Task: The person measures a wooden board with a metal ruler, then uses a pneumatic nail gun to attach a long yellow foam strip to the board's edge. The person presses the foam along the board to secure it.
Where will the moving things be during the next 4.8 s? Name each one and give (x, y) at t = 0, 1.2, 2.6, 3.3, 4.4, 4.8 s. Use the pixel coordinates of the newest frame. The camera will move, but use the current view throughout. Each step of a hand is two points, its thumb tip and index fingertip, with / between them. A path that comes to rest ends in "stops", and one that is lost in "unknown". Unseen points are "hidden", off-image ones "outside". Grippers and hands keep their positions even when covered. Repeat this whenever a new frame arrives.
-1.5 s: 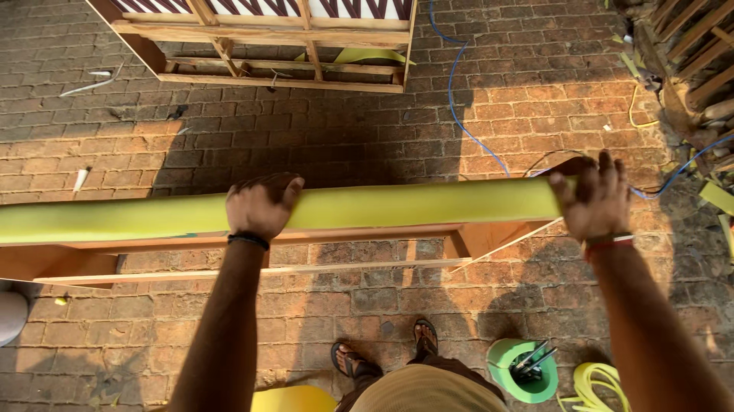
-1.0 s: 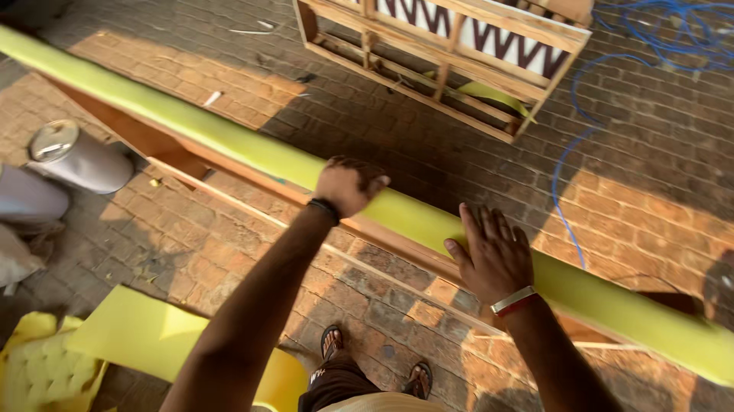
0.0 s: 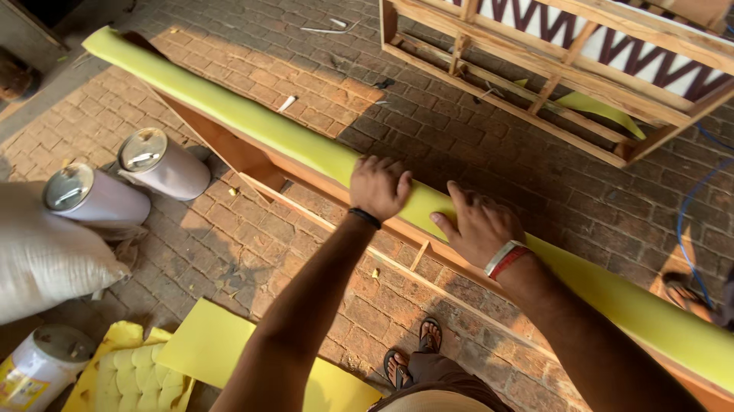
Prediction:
left hand: (412, 166)/(398, 174) (322, 127)/(313, 140) (182, 67)/(193, 74) (184, 71)/(196, 64) (281, 154)/(303, 135) (331, 183)/(346, 161)
right hand: (441, 217)/(459, 186) (341, 183)/(360, 146) (208, 110)/(236, 85) (192, 92)/(217, 78) (331, 160)/(365, 176) (397, 207)/(431, 209)

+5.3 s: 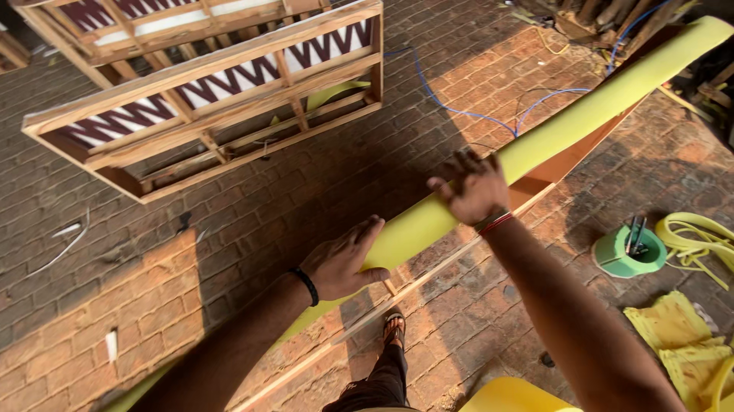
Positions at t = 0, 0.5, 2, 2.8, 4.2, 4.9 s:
left hand: (385, 274)/(374, 220) (503, 233)/(498, 173) (679, 123)/(670, 68) outside outside outside
right hand: (431, 181)/(440, 160) (526, 154)/(527, 137) (655, 95)/(673, 66) outside outside outside

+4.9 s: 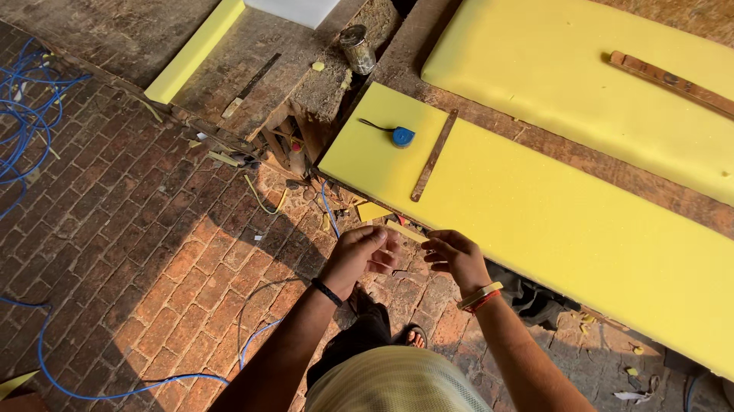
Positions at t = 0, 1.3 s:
flat rusty metal ruler: (435, 154) (229, 240)
left hand: (381, 232)/(394, 240) (259, 411)/(283, 402)
right hand: (436, 240)/(430, 237) (303, 239)/(305, 244)

